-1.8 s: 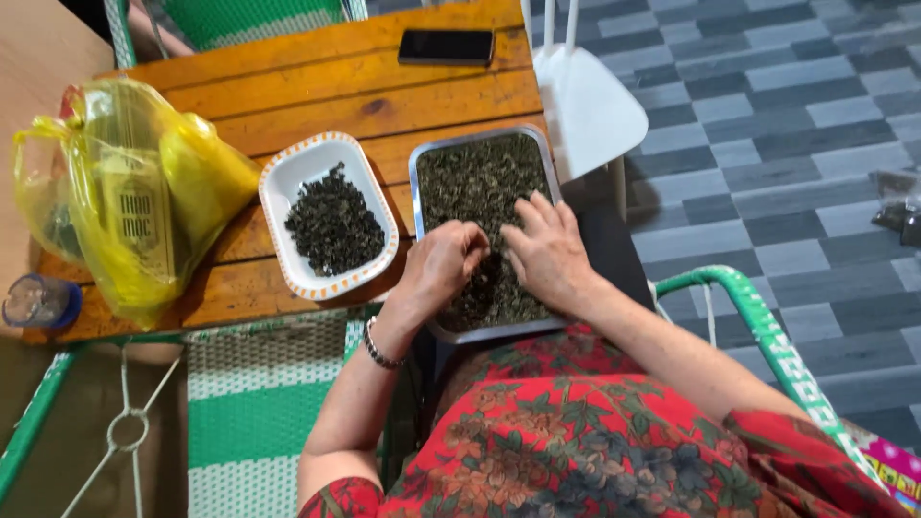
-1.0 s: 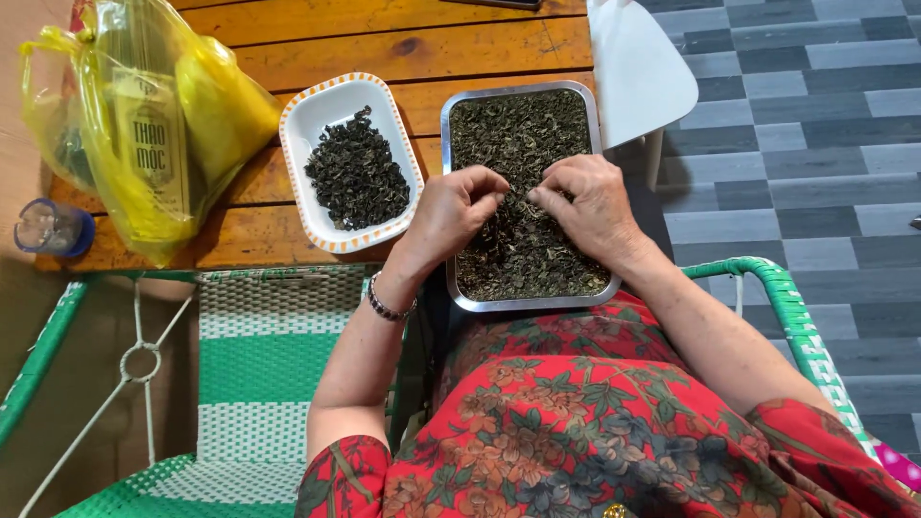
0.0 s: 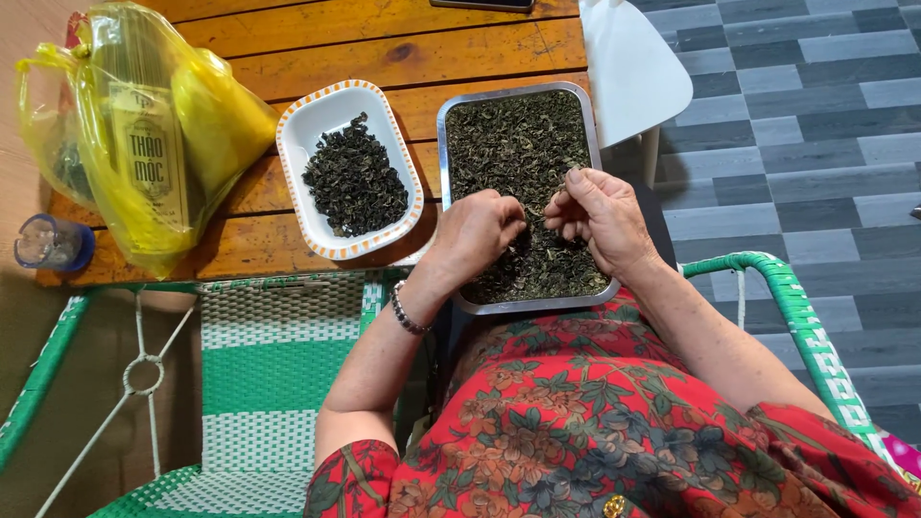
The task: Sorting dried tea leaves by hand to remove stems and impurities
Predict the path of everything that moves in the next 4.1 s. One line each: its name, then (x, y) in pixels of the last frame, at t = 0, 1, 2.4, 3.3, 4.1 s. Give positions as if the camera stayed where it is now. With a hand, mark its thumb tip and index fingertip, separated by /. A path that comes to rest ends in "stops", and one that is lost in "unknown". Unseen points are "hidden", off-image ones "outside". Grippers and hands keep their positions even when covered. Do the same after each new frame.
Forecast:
left hand: (521, 221)/(520, 222) (407, 167)/(407, 164) (415, 282)/(422, 264) (426, 295)/(434, 271) (430, 299)/(435, 278)
right hand: (570, 169)/(560, 198) (508, 186)/(509, 184) (597, 206)/(590, 198) (589, 203)/(582, 197) (588, 208)/(580, 197)

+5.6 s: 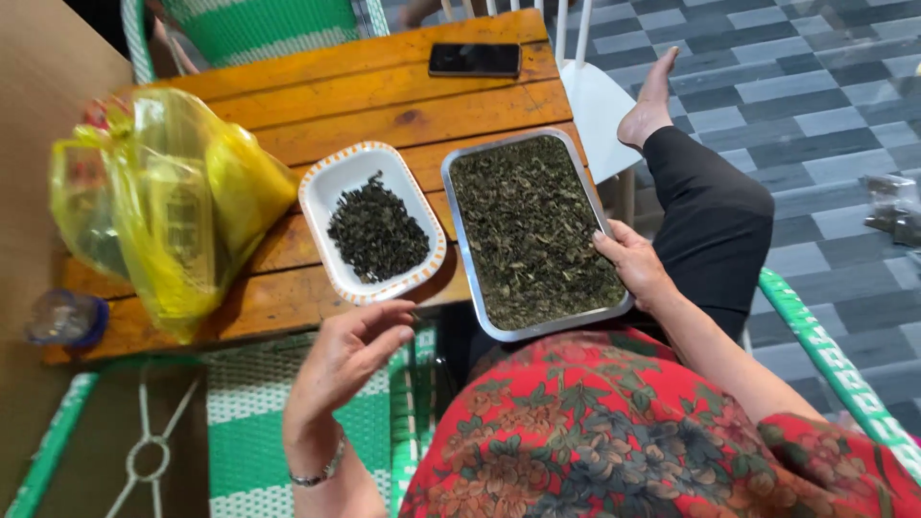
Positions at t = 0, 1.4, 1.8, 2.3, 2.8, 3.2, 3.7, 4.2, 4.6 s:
left hand: (409, 332)/(417, 307) (432, 327)/(434, 308) (437, 327)/(439, 307) (437, 327)/(438, 306) (438, 325)/(438, 302) (437, 323)/(438, 299) (434, 321)/(437, 301) (439, 320)/(442, 297) (464, 299)/(467, 281)

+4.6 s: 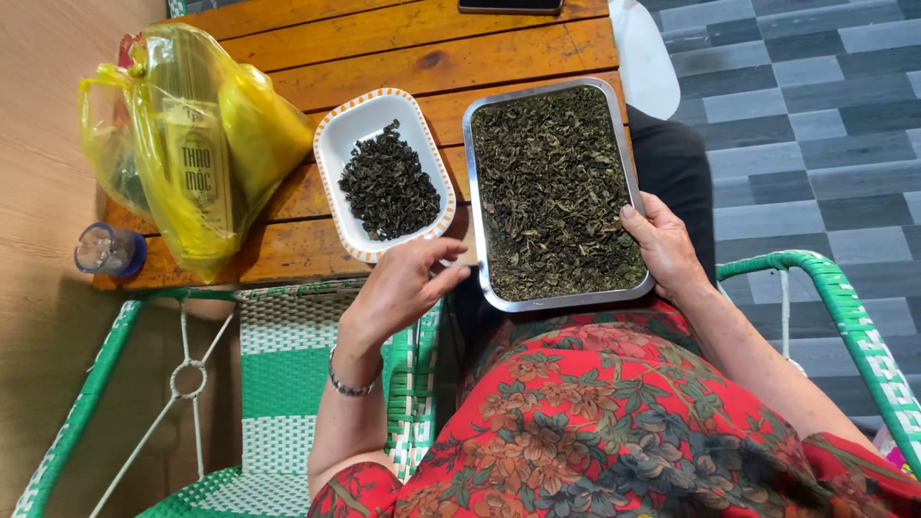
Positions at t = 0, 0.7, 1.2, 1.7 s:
left hand: (468, 266)/(474, 247) (534, 212)/(528, 191) (534, 211)/(529, 198) (540, 225)/(537, 214)
right hand: (626, 206)/(621, 195) (638, 203)/(628, 193) (632, 207)/(639, 174) (563, 219)/(566, 213)

